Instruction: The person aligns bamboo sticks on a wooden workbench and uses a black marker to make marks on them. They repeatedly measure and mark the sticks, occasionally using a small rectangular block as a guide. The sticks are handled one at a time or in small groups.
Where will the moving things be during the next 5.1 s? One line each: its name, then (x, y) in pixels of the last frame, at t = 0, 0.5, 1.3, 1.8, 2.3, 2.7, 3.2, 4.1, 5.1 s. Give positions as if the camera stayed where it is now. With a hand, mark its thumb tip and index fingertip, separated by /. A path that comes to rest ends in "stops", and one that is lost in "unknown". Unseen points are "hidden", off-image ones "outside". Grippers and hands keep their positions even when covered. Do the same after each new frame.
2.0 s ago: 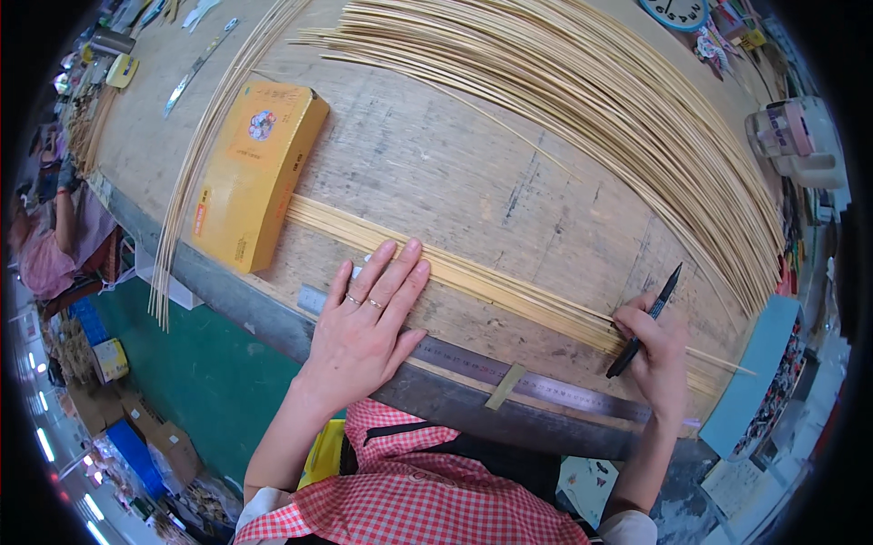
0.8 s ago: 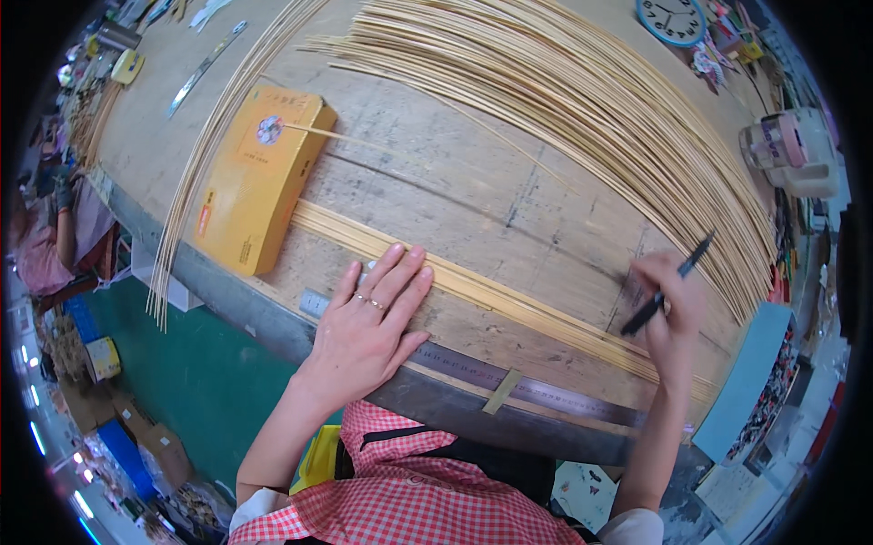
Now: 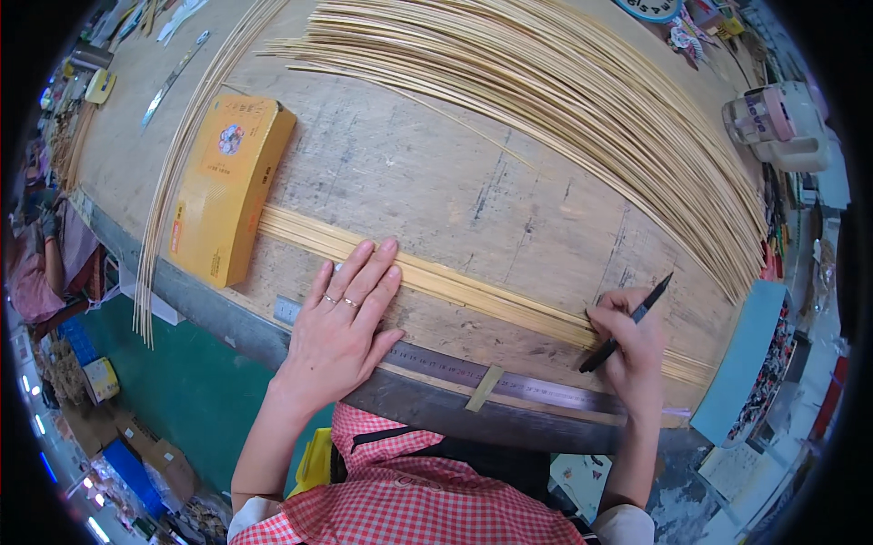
black marker: (628, 323) (536, 144) (254, 354) (649, 206) (645, 196) (668, 258) (664, 322) (552, 355) (552, 359)
thin bamboo sliver: (464, 125) (445, 115) (136, 362) hidden hidden hidden hidden hidden hidden
single bamboo stick: hidden hidden hidden (512, 124) (524, 137) (468, 165) (485, 248) hidden hidden
left hand: (392, 337)/(397, 267) (391, 336)/(397, 267) (405, 323)/(411, 263) (395, 334)/(399, 268) (386, 329)/(394, 268) (389, 333)/(397, 267) (402, 333)/(401, 268) (388, 330)/(397, 266) (382, 340)/(396, 266)
right hand: (605, 333)/(598, 311) (539, 172)/(535, 158) (309, 379)/(330, 355) (624, 209)/(623, 200) (638, 211)/(637, 202) (639, 255)/(643, 247) (641, 324)/(646, 324) (533, 352)/(522, 324) (531, 359)/(513, 327)

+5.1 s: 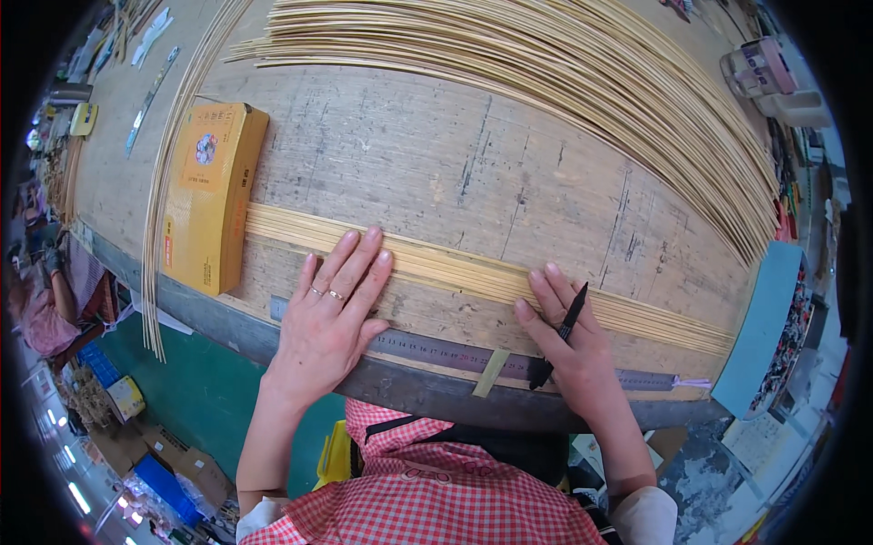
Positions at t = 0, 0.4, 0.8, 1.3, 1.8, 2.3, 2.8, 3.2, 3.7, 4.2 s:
black marker: (561, 337) (561, 334) (560, 337) (560, 336) (513, 333) (514, 330) (515, 333) (509, 326) (505, 323) (523, 331)
row of bamboo sticks: (472, 272) (475, 273) (474, 272) (477, 274) (465, 266) (441, 259) (449, 262) (466, 266) (469, 265) (478, 272)
left hand: (383, 330)/(388, 253) (403, 289)/(428, 252) (410, 283)/(429, 256) (408, 327)/(446, 271) (414, 326)/(453, 270) (244, 259)/(173, 211) (241, 257)/(178, 211) (350, 307)/(353, 249) (418, 327)/(454, 273) (434, 352)/(464, 290)
right hand: (539, 338)/(517, 305) (539, 334)/(518, 305) (538, 335)/(519, 304) (539, 336)/(521, 304) (491, 339)/(470, 298) (495, 334)/(474, 297) (498, 337)/(475, 297) (491, 335)/(473, 291) (488, 333)/(470, 288) (504, 338)/(491, 295)

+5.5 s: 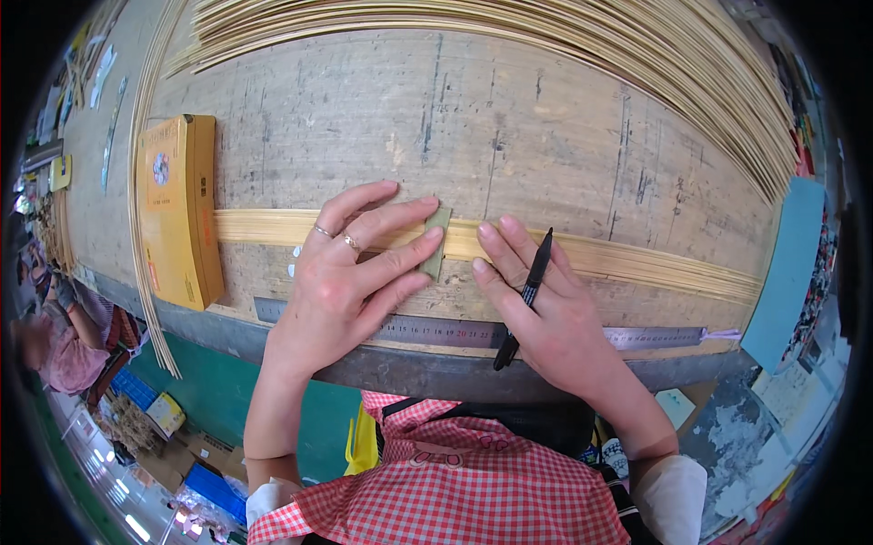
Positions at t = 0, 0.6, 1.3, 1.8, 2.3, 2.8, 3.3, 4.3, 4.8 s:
black marker: (525, 298) (523, 298) (567, 357) (532, 334) (494, 316) (482, 328) (480, 354) (636, 304) (636, 304)
left hand: (420, 288)/(441, 238) (419, 279)/(439, 233) (416, 278)/(433, 234) (415, 276)/(435, 235) (415, 277)/(435, 233) (414, 276)/(436, 235) (413, 275)/(434, 235) (383, 272)/(409, 234) (402, 272)/(429, 230)
right hand: (503, 306)/(485, 269) (500, 307)/(484, 271) (532, 411)/(509, 245) (481, 321)/(494, 248) (463, 285)/(468, 238) (460, 298)/(462, 248) (451, 321)/(458, 278) (627, 302)/(624, 275) (629, 297)/(630, 278)

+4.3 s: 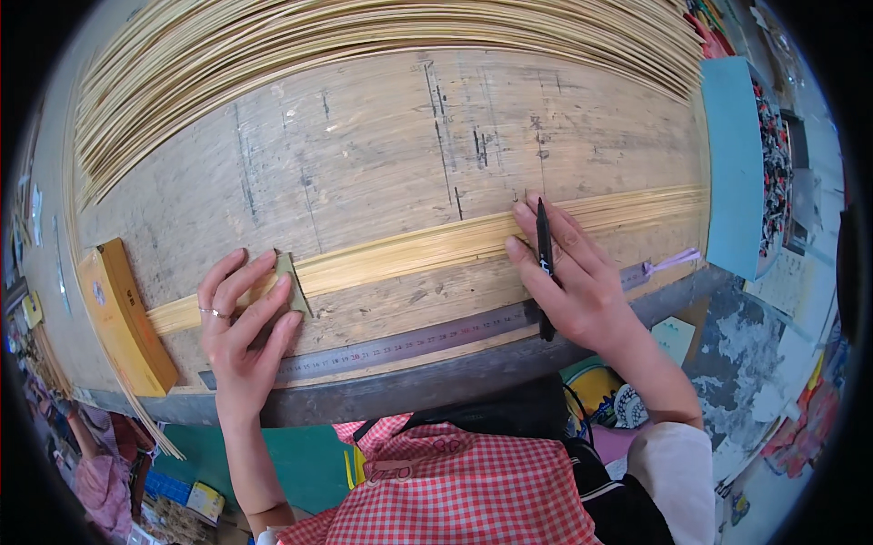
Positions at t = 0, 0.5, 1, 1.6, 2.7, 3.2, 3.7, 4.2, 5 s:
black marker: (544, 268) (545, 268) (534, 268) (566, 263) (530, 290) (550, 339) (648, 236) (630, 237) (626, 234)
small olive-green guide block: (292, 282) (305, 277) (452, 241) (453, 241) (452, 241) (455, 242) (442, 244) (450, 239) (585, 207)
left hand: (287, 320)/(288, 282) (300, 315)/(300, 274) (444, 286)/(458, 231) (440, 284)/(455, 230) (442, 285)/(451, 234) (444, 285)/(454, 236) (430, 284)/(443, 238) (439, 278)/(454, 229) (574, 239)/(587, 203)
right hand: (534, 269)/(519, 244) (534, 264)/(527, 244) (525, 267)/(522, 247) (527, 277)/(520, 230) (497, 278)/(495, 235) (522, 320)/(514, 280) (634, 238)/(629, 206) (627, 241)/(622, 211) (622, 242)/(620, 215)

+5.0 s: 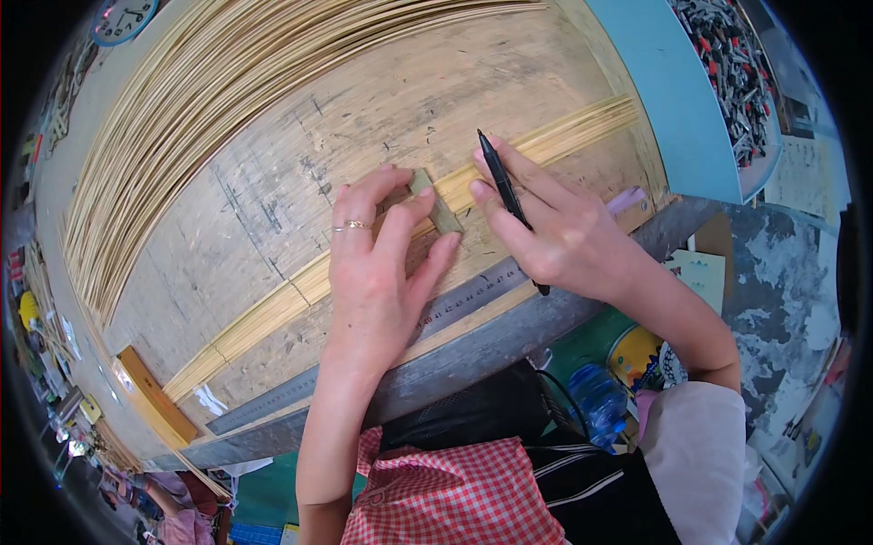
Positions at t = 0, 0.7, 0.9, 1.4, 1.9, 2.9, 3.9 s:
black marker: (513, 210) (547, 212) (534, 217) (522, 231) (544, 275) (543, 215) (548, 210)
small olive-green guide block: (435, 203) (437, 201) (437, 202) (437, 200) (438, 201) hidden (358, 398)
left hand: (443, 241)/(428, 201) (444, 241)/(428, 200) (443, 241)/(428, 200) (441, 240)/(428, 199) (444, 240)/(429, 201) (376, 386)/(375, 380) (226, 332)/(220, 333)
right hand: (513, 220)/(493, 191) (513, 197)/(488, 164) (487, 198)/(482, 175) (477, 216)/(471, 192) (500, 257)/(493, 230) (537, 215)/(485, 182) (536, 207)/(494, 181)

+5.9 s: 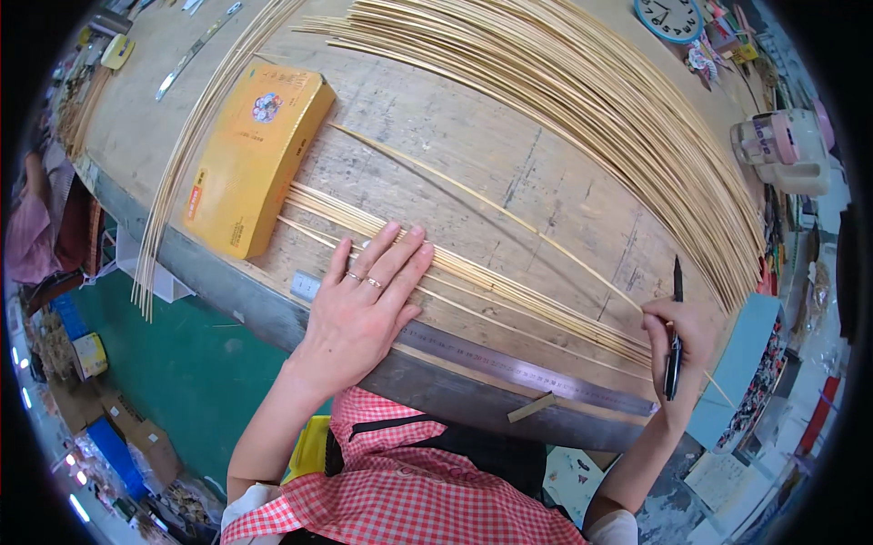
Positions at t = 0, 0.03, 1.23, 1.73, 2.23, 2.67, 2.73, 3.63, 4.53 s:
black marker: (675, 330) (672, 329) (648, 330) (634, 325) stops
row of bamboo sticks: (477, 277) (477, 277) (462, 282) (456, 282) (463, 285) (455, 286) (454, 285) (459, 287) hidden
single bamboo stick: (539, 234) (537, 236) (518, 265) (499, 262) (503, 264) (499, 263) (496, 262) (500, 262) (492, 261)
left hand: (404, 313)/(430, 248) (404, 314)/(431, 248) (414, 299)/(434, 236) stops
right hand: (654, 317)/(656, 310) (648, 317)/(650, 311) (622, 324)/(624, 317) (613, 323)/(615, 308) (612, 325)/(614, 312) (612, 325)/(614, 309) (612, 326)/(614, 309) (612, 329)/(613, 312) (608, 332)/(611, 313)

